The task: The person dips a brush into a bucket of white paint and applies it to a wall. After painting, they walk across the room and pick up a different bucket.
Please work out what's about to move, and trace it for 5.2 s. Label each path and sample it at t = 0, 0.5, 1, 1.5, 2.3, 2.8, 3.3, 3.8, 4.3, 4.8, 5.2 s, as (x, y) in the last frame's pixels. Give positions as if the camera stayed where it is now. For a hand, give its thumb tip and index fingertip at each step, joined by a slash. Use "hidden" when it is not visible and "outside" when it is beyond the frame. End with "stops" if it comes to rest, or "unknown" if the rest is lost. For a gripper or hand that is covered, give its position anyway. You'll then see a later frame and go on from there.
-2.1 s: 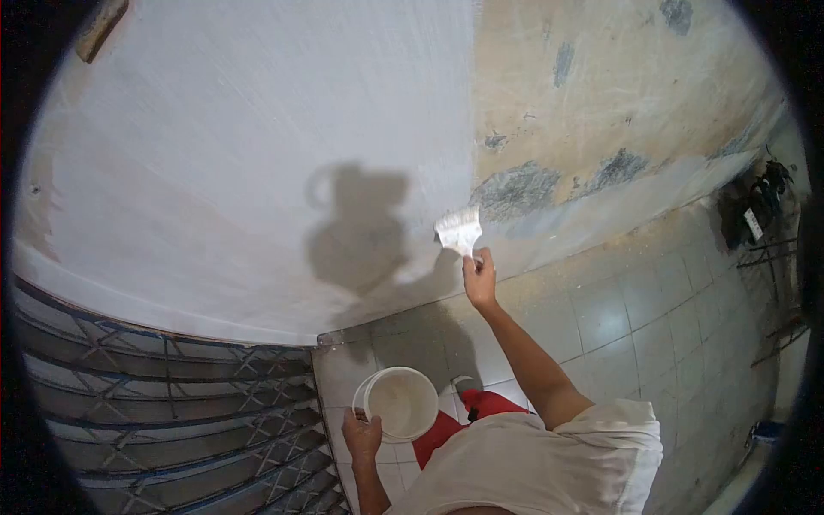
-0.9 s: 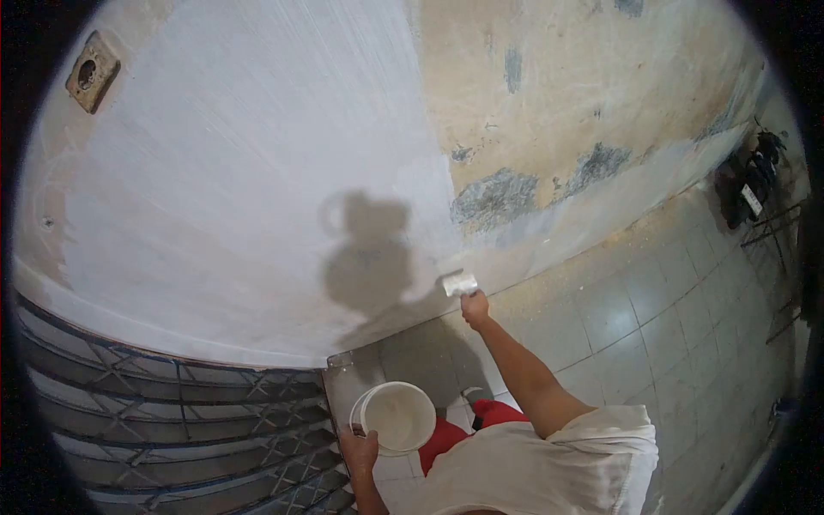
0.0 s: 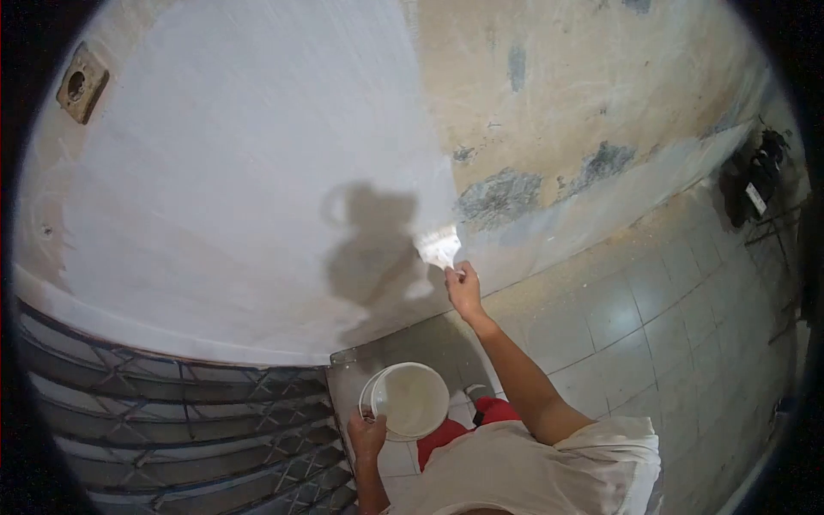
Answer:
wide paint brush: (442, 251) (441, 270) (429, 179) (472, 280) (439, 236) (516, 398) outside outside outside (578, 504) (579, 507)
white plastic paint bucket with handle: (409, 400) (407, 416) (411, 403) (419, 400) (409, 407) (394, 469) (414, 504) outside outside outside outside
left hand: (382, 412)/(372, 410) (379, 425)/(367, 420) (384, 410)/(371, 405) (389, 407)/(376, 402) (381, 419)/(368, 418) (369, 478)/(359, 474) (390, 507)/(380, 500) outside outside outside outside
right hand: (447, 262)/(453, 265) (442, 277)/(446, 279) (449, 218)/(454, 218) (474, 284)/(476, 291) (445, 249)/(447, 252) (523, 407)/(525, 410) outside outside outside (580, 510)/(580, 505) (583, 513)/(581, 510)

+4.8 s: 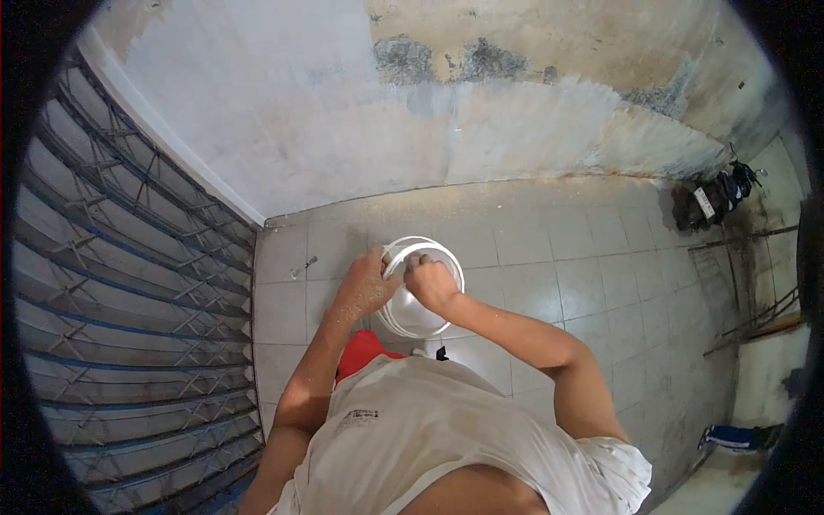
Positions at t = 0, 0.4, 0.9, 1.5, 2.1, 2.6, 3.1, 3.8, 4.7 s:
wide paint brush: (413, 265) (414, 269) (414, 268) (421, 253) (423, 269) (423, 211) (363, 185) (356, 134) (346, 149)
white plastic paint bucket with handle: (420, 288) (421, 290) (428, 293) (430, 279) (436, 279) (425, 237) (369, 173) (328, 136) (327, 140)
left hand: (390, 274)/(384, 263) (390, 273)/(381, 259) (397, 274)/(391, 257) (396, 257)/(387, 241) (402, 252)/(395, 235) (391, 220)/(387, 197) (340, 158)/(337, 142) (307, 127)/(308, 117) (306, 133)/(303, 130)
right hand: (416, 277)/(417, 273) (420, 283)/(419, 283) (416, 290)/(414, 277) (426, 277)/(428, 262) (438, 274)/(438, 270) (427, 232)/(422, 210) (370, 200)/(370, 199) (354, 157)/(355, 150) (367, 153)/(358, 160)

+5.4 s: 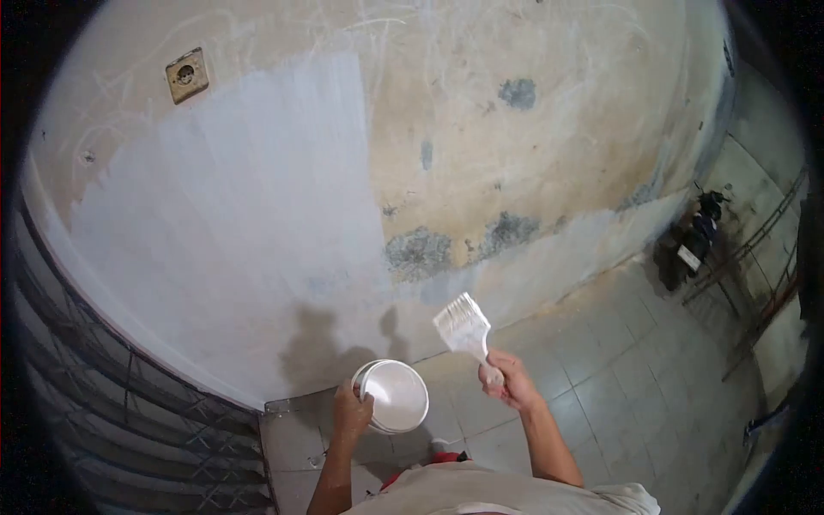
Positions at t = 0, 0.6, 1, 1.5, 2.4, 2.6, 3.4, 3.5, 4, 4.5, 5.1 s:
wide paint brush: (466, 331) (401, 80) (389, 120) (386, 135) (386, 119) (396, 214) (370, 106) (378, 157) (394, 267) (385, 149) (403, 290)
white plastic paint bucket with handle: (393, 397) (357, 394) (320, 405) (317, 388) (325, 392) (323, 391) (318, 382) (316, 380) (302, 400) (326, 393) (363, 409)
left hand: (368, 393)/(357, 386) (331, 396)/(320, 394) (299, 407)/(289, 406) (296, 392)/(287, 392) (305, 395)/(293, 394) (302, 394)/(292, 393) (297, 388)/(287, 388) (296, 385)/(286, 384) (283, 398)/(273, 396) (300, 402)/(292, 401) (340, 421)/(329, 422)
right hand: (492, 350)/(475, 351) (421, 99)/(413, 82) (402, 141)/(398, 127) (390, 163)/(389, 145) (396, 147)/(393, 131) (401, 238)/(399, 225) (377, 135)/(380, 115) (382, 188)/(383, 168) (409, 268)/(409, 257) (395, 191)/(391, 163) (402, 295)/(402, 286)

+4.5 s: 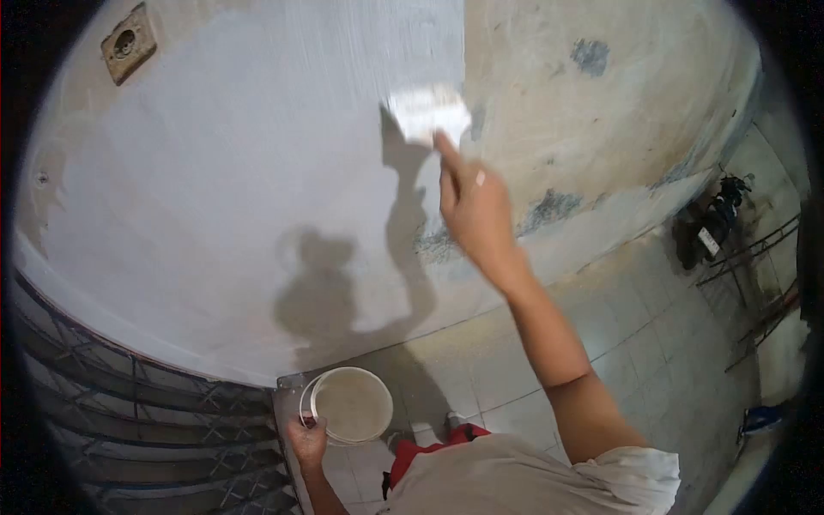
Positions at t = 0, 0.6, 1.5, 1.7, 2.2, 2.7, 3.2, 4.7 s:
wide paint brush: (431, 117) (432, 276) (439, 305) (437, 269) (441, 203) (432, 279) (454, 113) (515, 377)
white plastic paint bucket with handle: (350, 406) (394, 423) (386, 427) (387, 429) (401, 405) (390, 424) (373, 410) (403, 452)
left hand: (323, 419)/(313, 418) (369, 440)/(358, 441) (361, 446)/(351, 448) (362, 446)/(351, 447) (373, 421)/(364, 423) (362, 438)/(351, 439) (342, 425)/(332, 427) (376, 464)/(364, 462)
right hand: (446, 180)/(441, 139) (431, 282)/(430, 270) (439, 316)/(436, 306) (438, 279)/(437, 266) (443, 242)/(452, 215) (435, 291)/(434, 283) (467, 171)/(465, 142) (519, 393)/(522, 385)

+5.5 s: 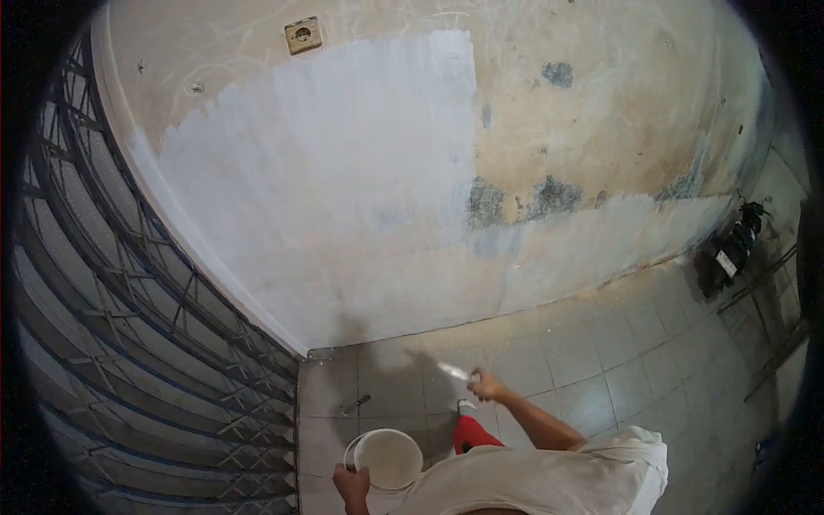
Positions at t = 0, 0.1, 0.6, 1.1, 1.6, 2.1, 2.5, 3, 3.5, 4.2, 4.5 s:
wide paint brush: (455, 372) (460, 344) (473, 89) (453, 97) (477, 54) (461, 226) (413, 340) (408, 419) (454, 425) (597, 397) (596, 399)
white plastic paint bucket with handle: (388, 460) (380, 471) (369, 436) (398, 362) (403, 353) (391, 364) (369, 372) (397, 415) (443, 421) (596, 389) (599, 389)
left hand: (362, 468)/(352, 467) (359, 477)/(350, 478) (352, 443)/(345, 447) (379, 370)/(371, 372) (385, 354)/(374, 355) (369, 368)/(359, 370) (347, 370)/(338, 368) (378, 408)/(368, 401) (440, 414)/(432, 404) (596, 379)/(595, 369) (601, 370)/(603, 362)
right hand: (469, 383)/(472, 370) (469, 356)/(471, 338) (480, 113)/(476, 97) (457, 126)/(457, 102) (479, 82)/(478, 65) (469, 233)/(468, 224) (444, 333)/(426, 324) (416, 420)/(413, 415) (457, 434)/(458, 431) (758, 382)/(759, 397) (663, 342)/(672, 340)

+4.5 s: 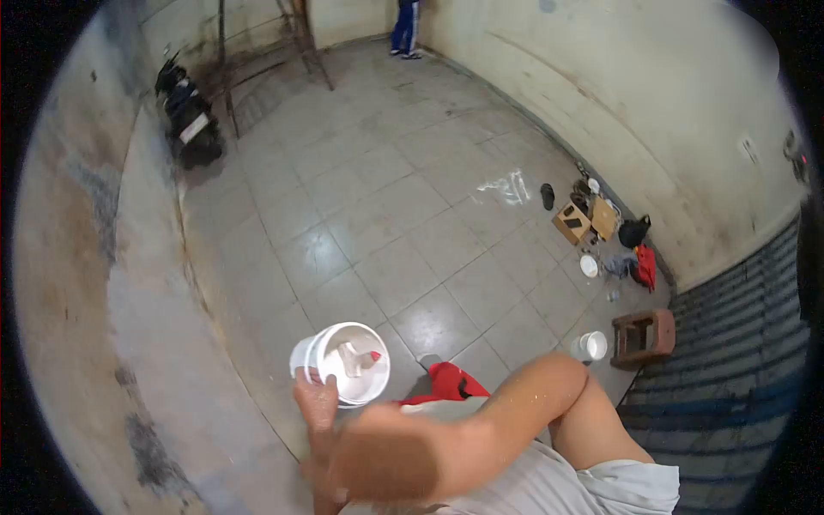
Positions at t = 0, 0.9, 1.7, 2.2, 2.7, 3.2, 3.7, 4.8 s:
wide paint brush: (357, 359) (400, 412) (575, 420) (579, 315) (572, 296) (580, 312) (577, 302) (577, 302)
white plastic paint bucket with handle: (346, 364) (388, 404) (564, 404) (565, 309) (564, 289) (574, 307) (557, 308) (557, 308)
left hand: (327, 375)/(316, 373) (374, 394)/(363, 389) (551, 391)/(547, 386) (555, 301)/(550, 292) (559, 276)/(555, 267) (567, 296)/(566, 292) (537, 304)/(535, 301) (556, 286)/(557, 284)
right hand: (360, 468)/(348, 450) (507, 475)/(509, 475) (583, 474)/(587, 469) (537, 443)/(537, 449) (548, 415)/(541, 427) (562, 358)/(556, 381) (550, 343)/(554, 361) (586, 308)/(589, 309)

